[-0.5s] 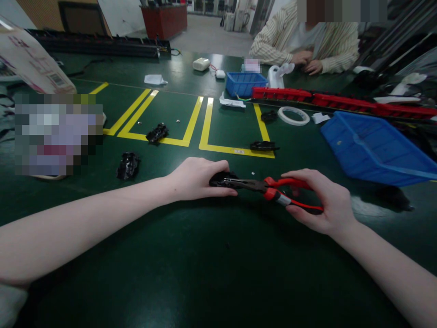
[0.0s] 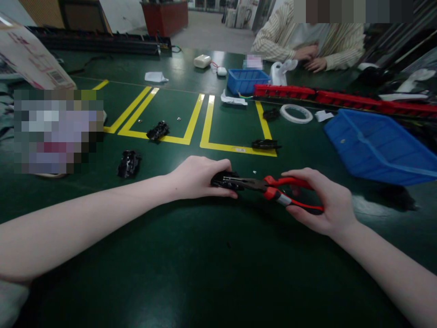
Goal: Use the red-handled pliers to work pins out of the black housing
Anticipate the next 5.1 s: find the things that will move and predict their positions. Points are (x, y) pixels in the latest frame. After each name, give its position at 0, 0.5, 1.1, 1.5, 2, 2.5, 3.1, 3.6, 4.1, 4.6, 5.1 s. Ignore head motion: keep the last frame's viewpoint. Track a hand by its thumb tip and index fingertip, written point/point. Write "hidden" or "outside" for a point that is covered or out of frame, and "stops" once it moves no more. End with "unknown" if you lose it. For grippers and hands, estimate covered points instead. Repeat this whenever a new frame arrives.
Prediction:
left hand: (235, 196)/(227, 177) (237, 196)/(226, 178) (237, 196)/(226, 178) (236, 197)/(227, 178) (236, 198)/(226, 178) (237, 197)/(227, 177) (236, 187)/(238, 162) (236, 188)/(238, 173) (236, 193)/(237, 175) (240, 198)/(241, 179) (240, 196)/(242, 178)
right hand: (285, 201)/(282, 174) (285, 202)/(280, 175) (286, 202)/(282, 175) (287, 203)/(283, 178) (281, 203)/(278, 180) (285, 201)/(283, 178) (282, 198)/(280, 176) (284, 195)/(276, 176) (271, 201)/(267, 170) (267, 204)/(264, 178) (271, 204)/(268, 183)

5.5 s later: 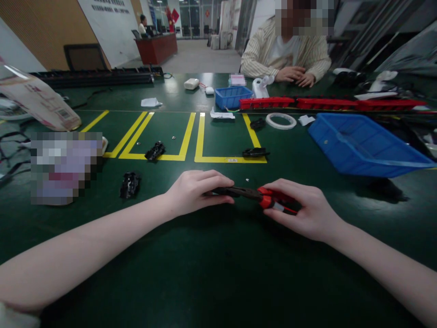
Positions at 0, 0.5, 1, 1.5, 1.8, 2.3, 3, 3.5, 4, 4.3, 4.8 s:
red-handled needle-nose pliers: (264, 197) (266, 198) (267, 199) (265, 200) (267, 200) (265, 201) (264, 203) (264, 202) (266, 205) stops
left hand: (230, 202)/(233, 185) (229, 203)/(237, 175) (229, 201)/(236, 169) (232, 206)/(234, 183) (232, 207)/(232, 186) (232, 206)/(234, 186) (231, 207)/(235, 187) (231, 205)/(236, 184) (230, 207)/(233, 189) (230, 208)/(233, 194) (227, 209)/(220, 195)

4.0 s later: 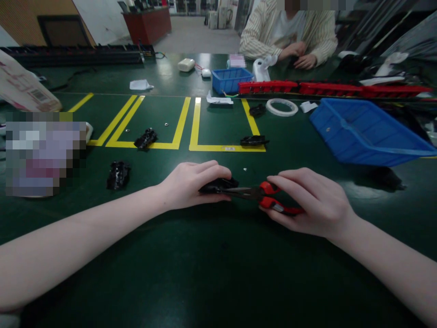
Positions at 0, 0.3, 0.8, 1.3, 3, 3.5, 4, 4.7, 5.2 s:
red-handled needle-nose pliers: (264, 195) (264, 195) (263, 196) (262, 195) (262, 187) (261, 188) (276, 190) (254, 163) (253, 170)
black plastic housing: (219, 185) (219, 186) (217, 186) (218, 186) (215, 192) (215, 192) (215, 192) (230, 190) (225, 191)
left hand: (227, 198)/(230, 178) (227, 199)/(230, 184) (224, 199)/(216, 185) (225, 199)/(219, 183) unknown
right hand: (267, 204)/(263, 183) (267, 202)/(264, 180) (266, 203)/(266, 182) (265, 204)/(264, 183) (264, 198)/(261, 174) (260, 200)/(258, 173) (270, 193)/(269, 164) (245, 158)/(246, 154) (245, 162)/(250, 162)

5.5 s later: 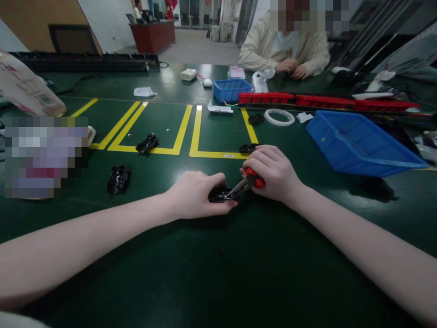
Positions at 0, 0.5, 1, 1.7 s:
left hand: (236, 204)/(219, 193) (235, 206)/(218, 194) (235, 204)/(220, 192) (231, 198)/(221, 182)

